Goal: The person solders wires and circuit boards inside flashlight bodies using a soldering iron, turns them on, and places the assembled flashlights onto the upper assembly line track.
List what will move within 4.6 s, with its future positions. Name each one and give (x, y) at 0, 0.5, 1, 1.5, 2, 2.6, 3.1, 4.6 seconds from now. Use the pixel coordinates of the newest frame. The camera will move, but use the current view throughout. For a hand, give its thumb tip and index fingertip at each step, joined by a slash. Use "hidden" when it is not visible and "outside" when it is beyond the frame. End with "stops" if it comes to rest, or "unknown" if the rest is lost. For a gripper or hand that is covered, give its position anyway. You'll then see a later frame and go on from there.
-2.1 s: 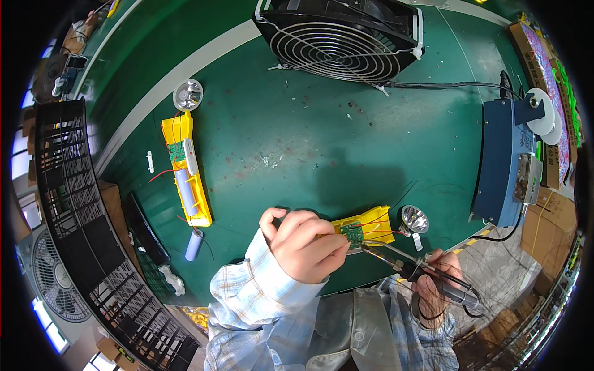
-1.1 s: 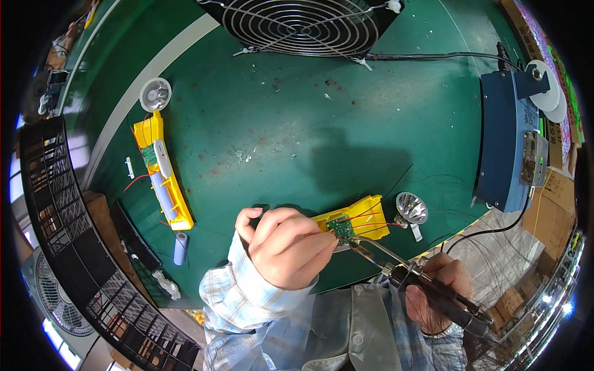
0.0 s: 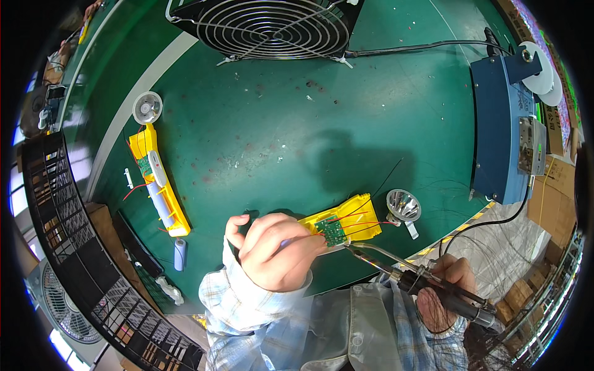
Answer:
soldering iron with solder feed tube: (427, 286) (419, 281) (415, 280) (414, 282) (410, 294) (397, 301) (407, 294) (440, 296)
yellow flashlight body with reflector: (328, 227) (327, 226) (327, 226) (327, 227) (329, 226) (326, 226) (326, 226) (309, 241)
left hand: (309, 247)/(318, 244) (310, 248)/(318, 241) (314, 247)/(316, 244) (314, 246)/(316, 244) (314, 247)/(316, 243) (313, 248)/(317, 243) (311, 246)/(315, 244) (261, 264)/(253, 261)
right hand: (413, 295)/(439, 283) (404, 291)/(427, 278) (401, 289)/(425, 278) (404, 291)/(428, 279) (388, 304)/(420, 293) (381, 303)/(400, 302) (386, 301)/(419, 296) (429, 290)/(445, 285)

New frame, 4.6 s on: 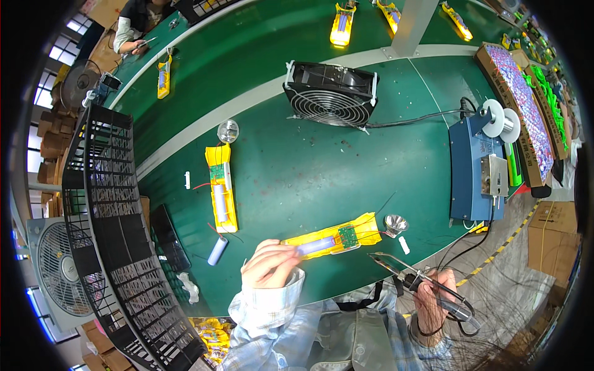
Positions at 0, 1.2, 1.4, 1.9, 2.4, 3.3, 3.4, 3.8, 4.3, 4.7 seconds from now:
soldering iron with solder feed tube: (429, 290) (414, 276) (414, 277) (410, 282) (411, 270) (424, 270) (426, 271) (444, 289) (464, 282) (457, 263)
yellow flashlight body with reflector: (332, 240) (341, 236) (341, 236) (341, 236) (341, 236) (341, 235) (341, 236) (337, 239) (240, 49) (262, 40)
left hand: (295, 255)/(290, 251) (329, 257)/(331, 249) (329, 257)/(331, 249) (328, 256)/(331, 249) (328, 253)/(331, 249) (329, 250)/(331, 248) (328, 250)/(330, 249) (323, 255)/(313, 231) (257, 85)/(232, 79) (269, 58)/(249, 57)
right hand: (419, 283)/(432, 284) (407, 275)/(421, 277) (406, 275)/(420, 277) (398, 285)/(414, 280) (398, 268)/(414, 265) (421, 269)/(435, 268) (423, 271)/(436, 270) (445, 288)/(452, 288) (467, 280)/(472, 280) (456, 260)/(462, 260)

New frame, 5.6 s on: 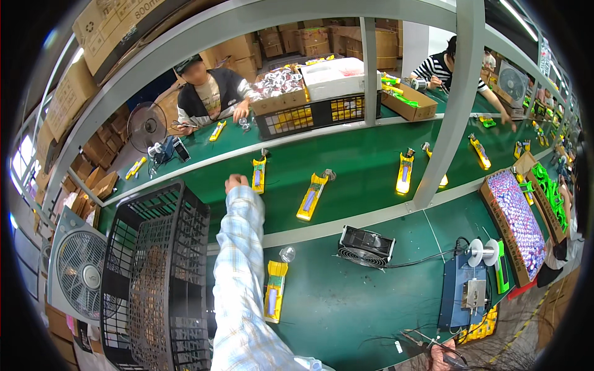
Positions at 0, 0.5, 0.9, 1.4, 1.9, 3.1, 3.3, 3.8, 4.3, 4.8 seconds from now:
soldering iron with solder feed tube: (436, 348) (430, 347) (431, 363) outside (416, 364) (400, 361) (399, 362) (397, 359) (395, 362) (393, 362)
yellow flashlight body with reflector: (259, 175) (258, 176) (306, 227) (345, 334) (352, 337) stops
left hand: (247, 177)/(243, 180) (264, 188)/(253, 190) (294, 270)/(282, 246) (324, 349)/(327, 330) (351, 348)/(351, 342) (344, 346)/(347, 342) stops
right hand: (434, 345)/(435, 348) (426, 348)/(428, 350) (427, 361)/(435, 358) outside (413, 367)/(421, 364) (404, 357)/(408, 361) (402, 359)/(406, 363) (400, 355)/(405, 360) (392, 363)/(402, 363) (384, 367)/(401, 361)

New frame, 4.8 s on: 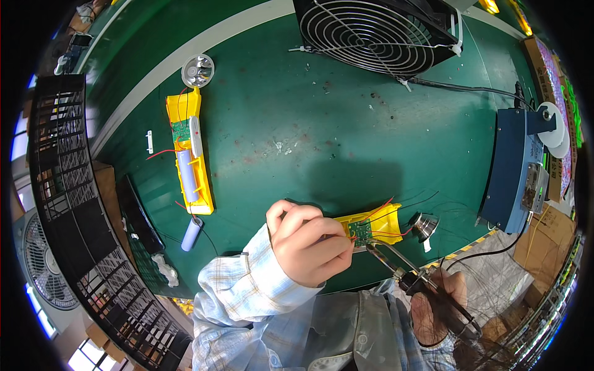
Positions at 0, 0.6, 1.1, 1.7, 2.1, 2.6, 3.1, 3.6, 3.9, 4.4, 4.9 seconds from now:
soldering iron with solder feed tube: (422, 290) (422, 290) (442, 296) (445, 305) (444, 299) (437, 290) (433, 288) (433, 288) (432, 289) (433, 288) (422, 300)
yellow flashlight body with reflector: (353, 231) (354, 228) (353, 230) (336, 225) (344, 231) (350, 229) stops
left hand: (339, 246)/(344, 245) (340, 241)/(344, 242) (342, 241)/(345, 242) (322, 286)/(311, 279) (333, 273)/(321, 270) (337, 253)/(341, 250) stops
right hand: (409, 301)/(434, 286) (404, 286)/(424, 277) (447, 299)/(456, 292) (447, 307)/(455, 303) (448, 297)/(455, 300) (442, 293)/(451, 285) (433, 289)/(447, 284) (437, 288)/(446, 282) (436, 289)/(444, 284) (436, 292)/(442, 282) (413, 301)/(431, 303)

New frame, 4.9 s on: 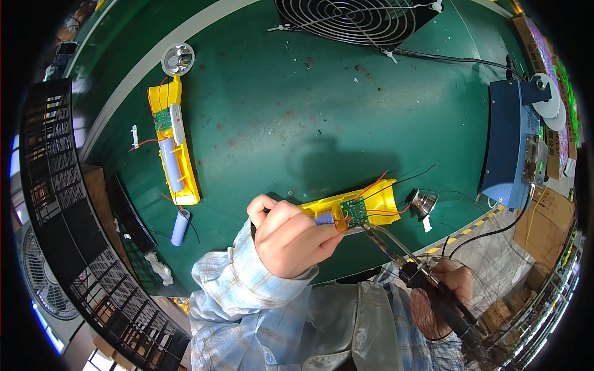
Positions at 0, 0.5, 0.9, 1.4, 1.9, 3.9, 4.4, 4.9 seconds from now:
soldering iron with solder feed tube: (424, 283) (424, 280) (437, 276) (432, 275) (431, 274) (433, 275) (431, 275) (426, 280)
right hand: (416, 284)/(434, 286) (407, 279)/(429, 279) (442, 273)/(448, 277) (442, 275)/(443, 276) (438, 275)/(445, 270) (453, 271)/(448, 267) (446, 269)/(452, 265) (415, 283)/(440, 280)

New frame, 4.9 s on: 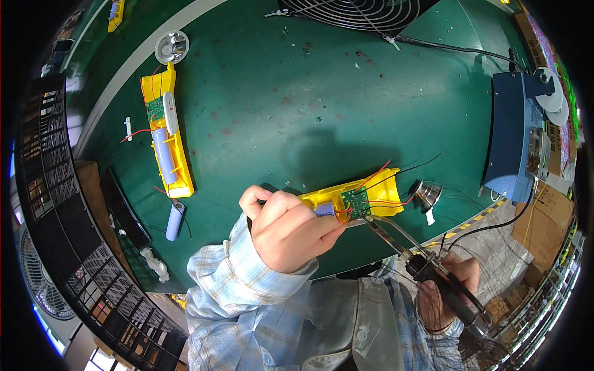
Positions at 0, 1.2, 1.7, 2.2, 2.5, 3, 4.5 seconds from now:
soldering iron with solder feed tube: (431, 275) (442, 281) (438, 278) (467, 289) (499, 275) (489, 244) (473, 279)
yellow flashlight body with reflector: (343, 202) (345, 200) (343, 200) (338, 207) hidden outside outside
yellow flashlight body with reflector: (116, 13) (116, 13) (116, 13) (116, 13) (116, 13) (116, 13) (329, 220)
left hand: (329, 229)/(328, 224) (328, 224)/(329, 223) (328, 225)/(330, 223) (322, 227)/(310, 193) (242, 36)/outside outside (294, 249)/(274, 218)
right hand: (420, 278)/(445, 276) (440, 281)/(454, 280) (438, 282)/(454, 276) (467, 296)/(474, 284) (504, 280)/(503, 280) (494, 238)/(497, 238) (468, 283)/(473, 276)

